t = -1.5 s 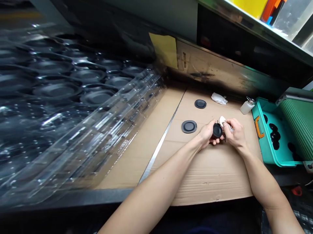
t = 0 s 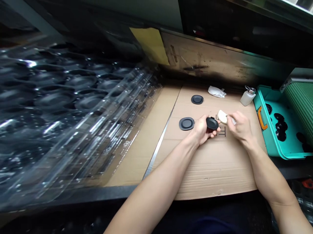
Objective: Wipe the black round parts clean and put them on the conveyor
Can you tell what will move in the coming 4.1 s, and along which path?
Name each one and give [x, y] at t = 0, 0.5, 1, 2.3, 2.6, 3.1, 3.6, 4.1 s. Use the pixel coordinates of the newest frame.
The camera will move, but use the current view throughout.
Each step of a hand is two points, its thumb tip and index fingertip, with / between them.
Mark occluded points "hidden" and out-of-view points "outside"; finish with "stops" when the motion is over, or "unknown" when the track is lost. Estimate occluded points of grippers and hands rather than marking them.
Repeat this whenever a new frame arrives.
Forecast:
black round plastic part: [212, 124] [208, 121] [209, 120] [208, 117] [209, 117] [214, 120] [214, 119] [216, 121]
white half-round sponge: [223, 116] [223, 116] [222, 117] [235, 109] [231, 111] [221, 114] stops
small white cloth rag: [231, 120] [246, 116] [252, 126] stops
left hand: [209, 116]/[221, 122] [205, 115]/[217, 118] [205, 112]/[219, 117] [203, 111]/[215, 110] [203, 111]/[215, 110] [212, 112]/[219, 110] [208, 112]/[217, 109] [210, 112]/[220, 112]
right hand: [229, 117]/[227, 119] [247, 115]/[247, 115] [225, 119]/[225, 111] [229, 112]/[235, 103] [232, 109]/[237, 102] [218, 119]/[220, 109] [218, 118]/[222, 109] [218, 118]/[222, 110]

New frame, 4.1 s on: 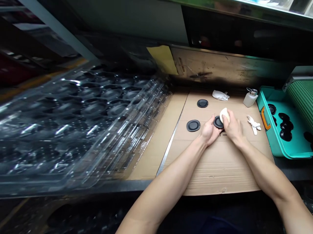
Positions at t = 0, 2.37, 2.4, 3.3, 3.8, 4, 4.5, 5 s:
black round plastic part: [219, 122] [206, 104] [206, 105] [202, 104] stops
black round plastic part: hidden outside outside [311, 101] [215, 121] [213, 118] [216, 118] [215, 121]
white half-round sponge: [224, 115] [228, 117] [228, 117] [228, 118] [228, 119] [232, 112] [217, 120] [214, 124]
left hand: [214, 114]/[222, 114] [212, 108]/[208, 100] [215, 107]/[210, 98] outside [220, 119]/[219, 115] [212, 111]/[216, 111] [214, 114]/[223, 110] [216, 114]/[223, 110]
right hand: [221, 120]/[225, 112] [228, 120]/[229, 117] [227, 120]/[229, 118] unknown

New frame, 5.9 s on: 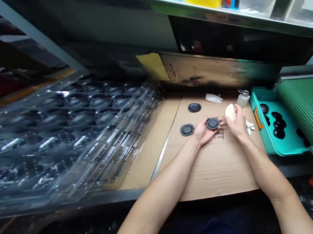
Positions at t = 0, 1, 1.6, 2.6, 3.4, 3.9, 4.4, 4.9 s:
white half-round sponge: [230, 112] [213, 121] [221, 128] [232, 126] stops
small white cloth rag: [250, 127] [250, 127] [250, 127] [241, 118] [247, 92] [246, 87] hidden hidden
right hand: [227, 116]/[234, 105] [214, 122]/[215, 117] [219, 124]/[217, 125] [241, 117]/[243, 110] [250, 92]/[247, 93] [247, 87]/[246, 85] [213, 122]/[212, 122] [213, 121]/[211, 123]

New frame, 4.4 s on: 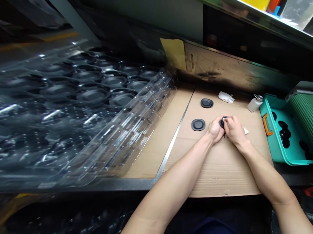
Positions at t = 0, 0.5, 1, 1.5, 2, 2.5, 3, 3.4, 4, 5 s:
black round plastic part: [223, 122] [223, 123] [225, 123] [224, 124] [224, 123] [220, 120] [219, 120] [220, 121] [226, 127] [228, 130]
white half-round sponge: [246, 131] [246, 131] [246, 131] [246, 131] [246, 131] [242, 128] [245, 120] [239, 125] stops
small white cloth rag: hidden hidden hidden hidden hidden hidden hidden [251, 131] [234, 123] [237, 135]
left hand: [223, 117]/[228, 116] [226, 118]/[229, 117] [224, 118]/[229, 118] [223, 119]/[229, 118] [222, 118]/[228, 117] [213, 111]/[226, 115] [212, 111]/[226, 115] [215, 108]/[223, 115] [224, 115]/[232, 124] [227, 119]/[231, 133]
right hand: [225, 122]/[223, 122] [225, 121]/[223, 122] [227, 122]/[224, 124] [226, 125]/[224, 128] [226, 124]/[224, 125] [243, 119]/[243, 119] [237, 124]/[239, 114] [247, 118]/[248, 116] [236, 121]/[234, 120] [230, 126]/[229, 128]

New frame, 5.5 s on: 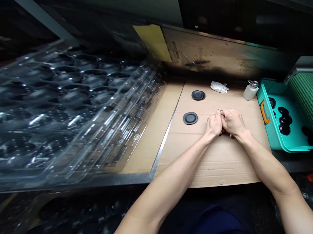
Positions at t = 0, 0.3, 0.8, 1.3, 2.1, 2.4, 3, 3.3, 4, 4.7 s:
black round plastic part: [222, 125] [222, 125] [223, 123] [224, 122] [211, 112] [211, 110] [216, 112] [214, 111] stops
white half-round sponge: [226, 113] [226, 113] [226, 113] [226, 113] [226, 113] [224, 115] [225, 104] [229, 103] [232, 110] [232, 110]
small white cloth rag: [229, 130] [231, 130] [234, 133] [235, 132] [248, 121] [251, 120] stops
left hand: [220, 109]/[224, 125] [220, 110]/[225, 126] [221, 112]/[225, 126] [222, 112]/[226, 126] [206, 108]/[217, 107] [204, 103]/[216, 102] [212, 106]/[221, 104] [208, 106]/[217, 103] [207, 106]/[215, 103] [205, 104]/[215, 102]
right hand: [222, 115]/[222, 119] [223, 116]/[223, 120] [225, 118]/[225, 121] [226, 117]/[225, 121] [248, 110]/[248, 111] [228, 117]/[227, 110] [217, 114]/[217, 108] [223, 112]/[223, 106] [228, 113]/[229, 109] [228, 113]/[229, 109]

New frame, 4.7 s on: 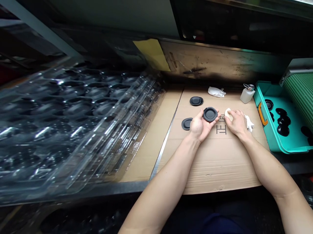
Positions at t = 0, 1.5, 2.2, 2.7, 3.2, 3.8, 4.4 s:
white half-round sponge: [228, 114] [224, 114] [224, 114] [224, 114] [224, 114] [228, 114] [214, 110]
small white cloth rag: [249, 124] [222, 117] [225, 128] [226, 128] [225, 130] [250, 120] [250, 120]
left hand: [203, 109]/[212, 107] [208, 108]/[215, 112] [208, 108]/[216, 112] [209, 109]/[216, 112] [208, 109]/[216, 113] [206, 110]/[211, 107] [206, 110]/[214, 108]
right hand: [226, 117]/[227, 113] [224, 113]/[223, 114] [217, 116]/[225, 118] [219, 117]/[226, 119] [220, 115]/[227, 117] [227, 118]/[227, 114] [214, 122]/[210, 116]

